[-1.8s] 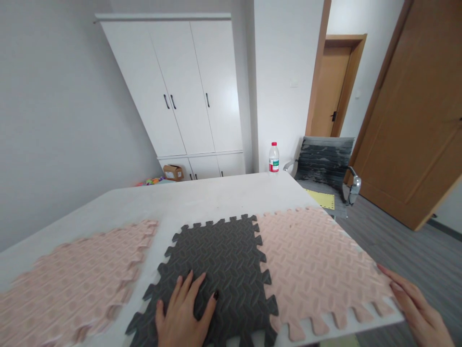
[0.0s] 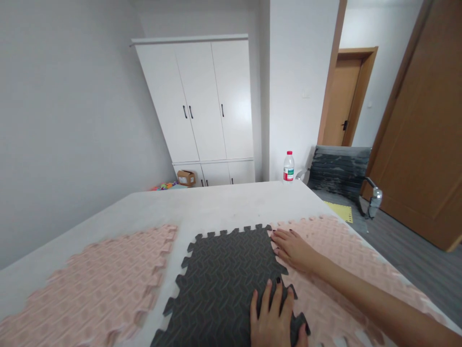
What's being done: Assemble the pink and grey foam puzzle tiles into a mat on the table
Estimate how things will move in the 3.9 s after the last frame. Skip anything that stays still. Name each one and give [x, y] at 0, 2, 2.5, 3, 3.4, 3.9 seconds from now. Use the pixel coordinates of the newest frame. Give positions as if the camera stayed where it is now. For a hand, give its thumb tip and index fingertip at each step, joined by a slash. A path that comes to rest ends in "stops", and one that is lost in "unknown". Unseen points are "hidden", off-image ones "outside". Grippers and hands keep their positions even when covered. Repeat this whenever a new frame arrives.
pink foam puzzle tile: [107, 279] [107, 279] [127, 250] [153, 212] [291, 194] [302, 208]
right hand: [276, 251]/[270, 239] [271, 246]/[271, 229] [278, 247]/[275, 228] [348, 231]/[342, 222] [356, 208]/[343, 206] unknown

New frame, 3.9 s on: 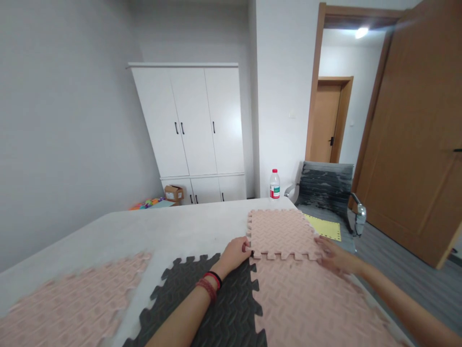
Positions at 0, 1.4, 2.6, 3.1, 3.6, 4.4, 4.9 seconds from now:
pink foam puzzle tile: [282, 232] [279, 223] [278, 222] stops
left hand: [248, 252]/[249, 250] [259, 245]/[255, 244] [261, 241]/[256, 241] [273, 243]/[257, 239] [273, 246]/[256, 238] [281, 243]/[255, 242] [276, 244]/[255, 241]

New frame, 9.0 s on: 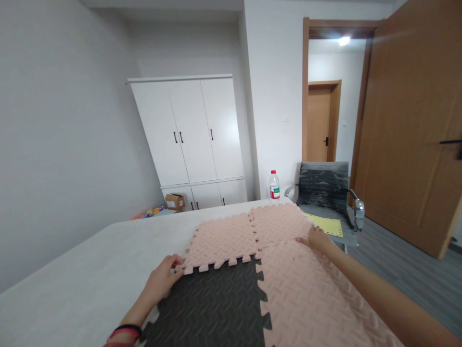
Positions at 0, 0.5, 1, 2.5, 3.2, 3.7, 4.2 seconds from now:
pink foam puzzle tile: [222, 239] [210, 238] [221, 222] [221, 236] stops
left hand: [183, 269]/[182, 267] [166, 253]/[161, 252] [176, 240]/[173, 239] [188, 263]/[183, 266] [187, 266]/[190, 256] [201, 262]/[200, 255] [215, 258]/[203, 253]
right hand: [297, 239]/[312, 229] [298, 241]/[311, 230] [298, 241]/[312, 230] [298, 241]/[312, 228] [298, 240]/[309, 230] [239, 250]/[243, 239] [236, 255]/[242, 240]

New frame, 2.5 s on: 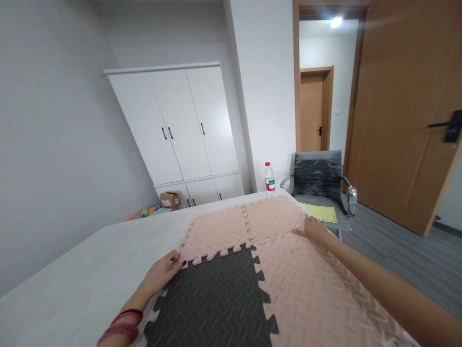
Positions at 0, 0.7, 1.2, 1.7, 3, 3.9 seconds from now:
left hand: [183, 261]/[179, 264] [183, 264]/[186, 253] [197, 259]/[197, 252] [211, 253]/[199, 249] [227, 247]/[212, 253] unknown
right hand: [293, 231]/[307, 217] [293, 230]/[304, 219] [236, 244]/[239, 232] [232, 249]/[238, 233] [247, 227]/[246, 220] [297, 214]/[297, 209]

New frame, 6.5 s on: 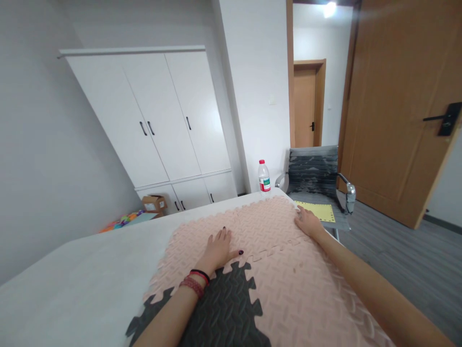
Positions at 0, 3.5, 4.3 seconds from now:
left hand: [241, 252]/[232, 233] outside outside

